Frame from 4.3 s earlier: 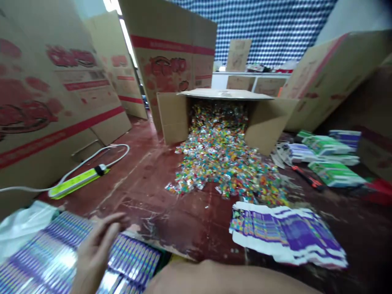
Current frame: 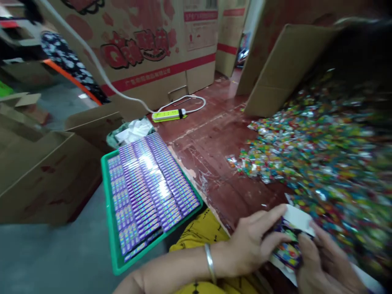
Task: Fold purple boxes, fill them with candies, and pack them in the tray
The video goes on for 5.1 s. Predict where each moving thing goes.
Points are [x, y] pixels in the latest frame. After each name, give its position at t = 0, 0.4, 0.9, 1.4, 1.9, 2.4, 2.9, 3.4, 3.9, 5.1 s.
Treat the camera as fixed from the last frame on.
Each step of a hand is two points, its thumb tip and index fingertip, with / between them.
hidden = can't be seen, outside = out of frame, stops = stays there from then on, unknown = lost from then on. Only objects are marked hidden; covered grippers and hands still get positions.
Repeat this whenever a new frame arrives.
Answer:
purple candy box: [290, 243] [285, 246] [283, 249] [272, 241] [275, 241] [266, 233] [255, 196] [270, 202] [282, 209] [295, 229]
small clear candy packet: hidden hidden hidden hidden hidden hidden [293, 196] [299, 197] [301, 200] hidden
left hand: [290, 243]/[284, 207] [286, 238]/[285, 222] [291, 240]/[284, 224] [281, 242]/[279, 217] [275, 230]/[278, 213] [269, 219]/[258, 213] [261, 208]/[254, 197] [271, 209]/[270, 205] [278, 218]/[279, 207] [297, 234]/[292, 220]

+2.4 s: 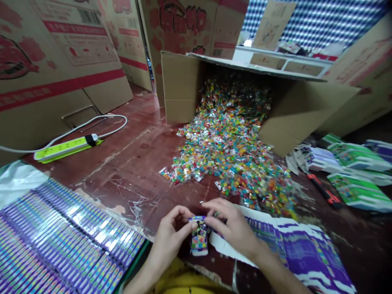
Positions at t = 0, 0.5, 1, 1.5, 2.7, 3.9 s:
purple candy box: [198, 235] [185, 204] [197, 203] [206, 204] [211, 220] [197, 228]
small clear candy packet: hidden [220, 184] [220, 184] [210, 192] hidden hidden
left hand: [197, 221]/[190, 218] [187, 215]/[186, 204] [197, 210]/[199, 205] [204, 215]/[204, 203] [212, 224]/[209, 212] [197, 222]/[197, 209]
right hand: [212, 210]/[207, 205] [230, 191]/[222, 194] [227, 184]/[227, 188] [217, 185]/[217, 190] [218, 211]/[216, 212] [195, 254]/[198, 206]

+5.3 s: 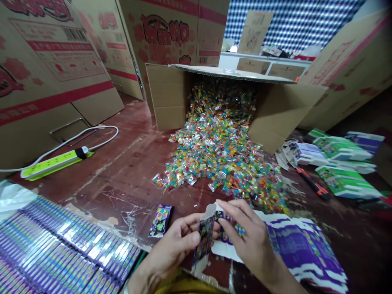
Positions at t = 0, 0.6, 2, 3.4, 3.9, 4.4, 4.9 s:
purple candy box: [205, 238] [198, 230] [202, 238] [198, 225] [200, 219] [197, 216] [198, 229]
left hand: [206, 239]/[215, 223] [203, 233]/[207, 223] [198, 229]/[192, 218] [189, 227]/[189, 214] [201, 232]/[202, 215] [195, 225]/[188, 199] [195, 229]/[189, 214]
right hand: [222, 222]/[214, 208] [209, 237]/[209, 226] [205, 224]/[206, 224] [216, 187]/[211, 190] [215, 185]/[218, 187] [202, 208]/[199, 197] [201, 214]/[200, 214]

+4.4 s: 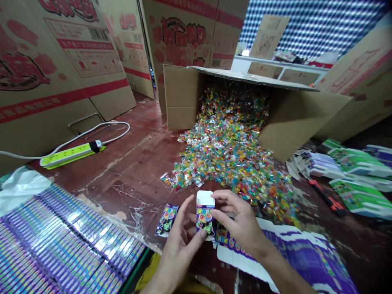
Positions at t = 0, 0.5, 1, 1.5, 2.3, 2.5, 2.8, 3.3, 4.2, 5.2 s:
purple candy box: [167, 220] [167, 220] [167, 220] [167, 220] [163, 227] [163, 228] [164, 228] [142, 234] [69, 289] outside
purple candy box: [205, 219] [206, 233] [205, 233] [197, 231] [167, 217] [167, 218] [168, 218] [147, 236] [74, 278] outside
left hand: [205, 229]/[197, 201] [205, 232]/[199, 216] [203, 233]/[198, 210] [196, 226]/[193, 209] [164, 223]/[163, 212] [163, 223]/[162, 219] [165, 228]/[160, 226] [144, 250]/[137, 239] outside outside
right hand: [213, 211]/[210, 200] [210, 218]/[210, 218] [204, 213]/[208, 217] [199, 254]/[196, 210] [163, 244]/[170, 203] [170, 239]/[167, 214] [167, 237]/[161, 217] [157, 242]/[133, 230] [81, 287]/[88, 274] outside

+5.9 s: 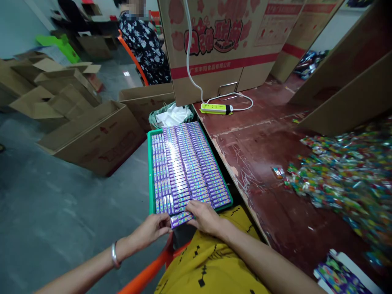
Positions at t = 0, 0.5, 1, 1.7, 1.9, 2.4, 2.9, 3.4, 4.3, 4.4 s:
purple candy box: [331, 272] [331, 272] [331, 272] [331, 272] [331, 272] [331, 272] [331, 272] [331, 272] outside outside
left hand: [171, 229]/[168, 230] [175, 222]/[172, 225] [181, 225]/[172, 226] [178, 219]/[178, 220] [179, 220]/[178, 219] [185, 215]/[174, 226] [241, 216]/[227, 211] [328, 278]/[322, 258] outside outside
right hand: [189, 222]/[187, 215] [191, 216]/[189, 212] [193, 216]/[190, 213] [219, 192]/[226, 180] [220, 190]/[231, 181] [219, 192]/[228, 181] [320, 229]/[307, 223] [363, 266]/[356, 255] outside outside

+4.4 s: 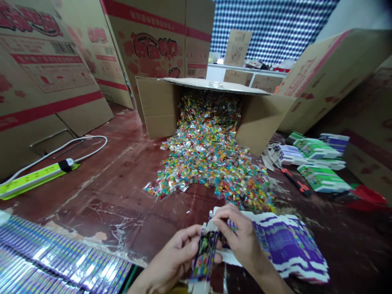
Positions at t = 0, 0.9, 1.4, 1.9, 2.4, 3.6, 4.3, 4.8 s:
purple candy box: [205, 255] [196, 230] [200, 231] [201, 242] [200, 246] [171, 215] [196, 224] [195, 220]
small clear candy packet: hidden hidden hidden hidden hidden [192, 184] [199, 209] hidden
right hand: [215, 218]/[214, 226] [209, 231]/[207, 218] [206, 220]/[203, 212] [205, 220]/[207, 220] [201, 221]/[205, 226] [196, 182]/[194, 184] [198, 200]/[196, 209] [205, 206]/[200, 202]

